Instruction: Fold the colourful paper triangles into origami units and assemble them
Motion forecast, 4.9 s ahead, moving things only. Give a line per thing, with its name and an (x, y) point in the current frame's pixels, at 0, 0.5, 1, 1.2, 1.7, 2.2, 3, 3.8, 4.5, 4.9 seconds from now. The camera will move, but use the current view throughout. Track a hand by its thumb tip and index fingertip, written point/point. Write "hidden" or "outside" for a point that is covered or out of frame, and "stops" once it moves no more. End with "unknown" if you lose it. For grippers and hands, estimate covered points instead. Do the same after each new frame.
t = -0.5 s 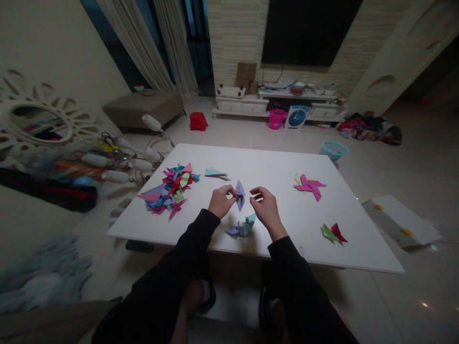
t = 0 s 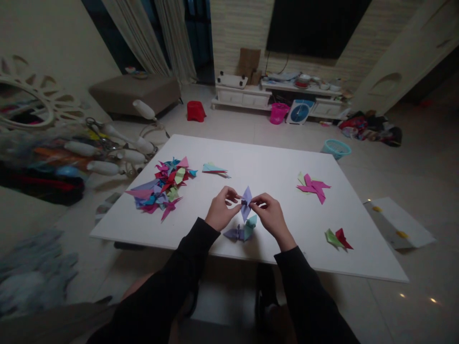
lavender origami crane: (246, 203) (241, 193) (238, 203) (237, 202) (235, 207) (238, 221) stops
magenta origami crane: (170, 207) (170, 207) (170, 207) (170, 207) (170, 207) (170, 207) hidden (191, 200) (243, 201) (245, 196)
left hand: (243, 204)/(236, 197) (242, 196)/(242, 193) (236, 206)/(236, 194) (234, 206)/(239, 199) (228, 209)/(233, 210) (231, 218)/(236, 220) (201, 208)/(196, 201) (194, 211)/(194, 206) (238, 214)/(243, 214) (240, 209)/(246, 209)
right hand: (252, 203)/(250, 204) (246, 195)/(247, 197) (244, 204)/(242, 205) (244, 205)/(240, 205) (247, 204)/(244, 202) (250, 204)/(246, 200) (244, 206)/(241, 203) (240, 207)/(237, 207) (249, 197)/(245, 197) (248, 196)/(247, 191)

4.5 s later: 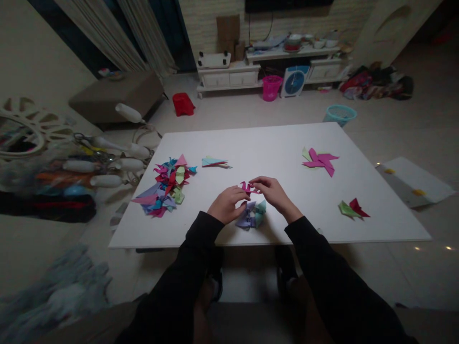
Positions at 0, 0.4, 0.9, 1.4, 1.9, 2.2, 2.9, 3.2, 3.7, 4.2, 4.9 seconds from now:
magenta origami crane: (248, 189) (250, 184) (246, 186) (242, 187) (243, 187) (242, 187) (242, 188) (242, 187) (241, 188) (265, 189) (269, 213)
left hand: (245, 203)/(251, 203) (247, 198)/(253, 197) (242, 187)/(238, 178) (243, 190)/(241, 184) (245, 192)/(243, 184) (245, 192)/(242, 184) (244, 191)/(242, 187) (244, 191)/(242, 187) (243, 191)/(241, 189) (239, 189)/(237, 182) (245, 191)/(245, 187)
right hand: (254, 185)/(250, 185) (253, 184)/(250, 178) (252, 183)/(251, 179) (246, 186)/(245, 182) (244, 189)/(243, 185) (244, 189)/(243, 186) (243, 190)/(243, 186) (244, 190)/(243, 187) (245, 190)/(243, 186) (266, 190)/(265, 189) (270, 212)/(268, 211)

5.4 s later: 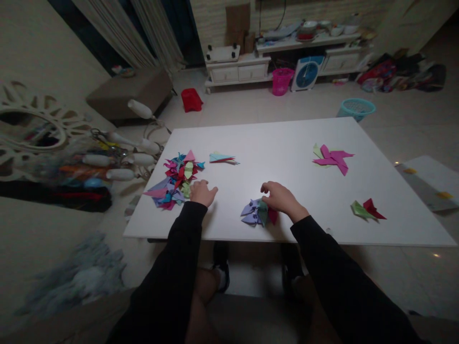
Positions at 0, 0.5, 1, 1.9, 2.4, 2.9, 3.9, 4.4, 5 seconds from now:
lavender origami crane: (177, 198) (172, 189) (167, 181) (255, 187) (254, 192) (250, 191) (242, 194) (247, 196) (249, 194)
left hand: (216, 188)/(209, 184) (186, 191)/(181, 193) (168, 183)/(172, 178) (253, 186)/(254, 182) (251, 190)/(253, 184) (247, 189)/(250, 182) (239, 192)/(243, 194) (241, 195)/(247, 197) (240, 191)/(246, 192)
right hand: (265, 197)/(262, 194) (258, 196)/(256, 194) (259, 195)/(258, 195) (266, 186)/(261, 184) (258, 187)/(258, 189) (252, 189)/(254, 192) (257, 186)/(257, 189) (258, 186)/(259, 190) (263, 186)/(262, 190)

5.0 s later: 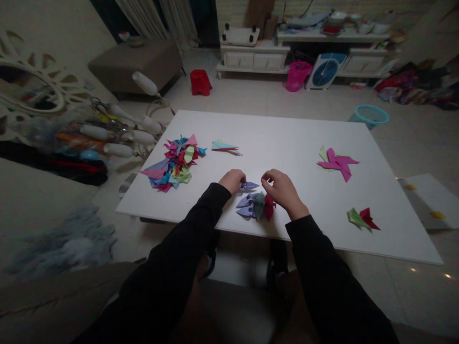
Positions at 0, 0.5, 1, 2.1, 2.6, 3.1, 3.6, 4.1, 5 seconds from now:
lavender origami crane: (248, 186) (257, 184) (261, 179) (277, 197) (274, 193) (276, 200) stops
light green origami piece: (184, 176) (184, 176) (184, 176) (184, 176) (184, 176) (213, 176) (249, 177) (259, 179) (387, 205)
left hand: (240, 183)/(245, 185) (249, 182)/(254, 184) (254, 180)/(259, 180) (242, 174)/(246, 172) (204, 179)/(194, 174) (202, 181)/(193, 177) (244, 180)/(249, 179) (257, 182)/(259, 177) (258, 184)/(263, 178)
right hand: (264, 181)/(262, 184) (254, 185)/(257, 185) (258, 181)/(258, 184) (281, 197)/(275, 193) (273, 188)/(271, 185) (272, 186)/(270, 184) (265, 175)/(264, 177) (261, 182)/(260, 181) (385, 200)/(386, 209)

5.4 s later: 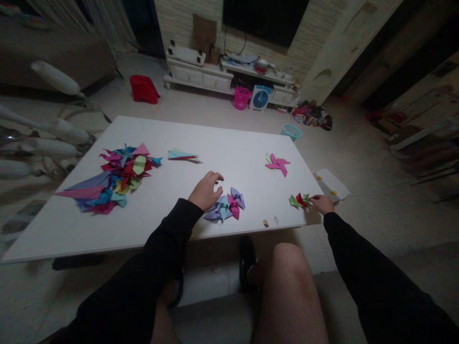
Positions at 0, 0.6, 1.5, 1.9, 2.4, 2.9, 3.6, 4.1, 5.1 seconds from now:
teal origami piece: hidden hidden hidden hidden hidden hidden (203, 178) (226, 186) (228, 187)
dark magenta origami piece: (104, 207) hidden hidden hidden hidden hidden (206, 193) (221, 201) (225, 204)
right hand: (309, 196)/(311, 202) (292, 281)/(285, 260) (305, 314)/(298, 283) (295, 313)/(285, 284) unknown

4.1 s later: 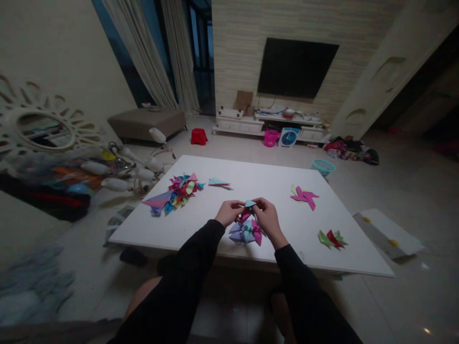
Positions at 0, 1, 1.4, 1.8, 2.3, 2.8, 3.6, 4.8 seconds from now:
teal origami piece: (250, 204) (252, 206) (267, 207) (326, 236) (334, 247) (333, 246) (329, 245) (329, 245)
dark magenta origami piece: (245, 216) (248, 219) (246, 219) (242, 210) (246, 210) (254, 209) (265, 216) (282, 221)
left hand: (249, 209)/(248, 207) (253, 215)/(251, 212) (250, 214)/(250, 213) (251, 212)/(250, 211) (254, 213)/(252, 211) (257, 217)/(257, 217) (256, 223)/(258, 223) (255, 216)/(257, 216)
right hand: (253, 205)/(250, 205) (253, 206)/(253, 207) (270, 205)/(269, 208) (330, 234)/(330, 235) (340, 250)/(338, 248) (301, 215)/(298, 214) (267, 219)/(265, 208) (284, 222)/(284, 224)

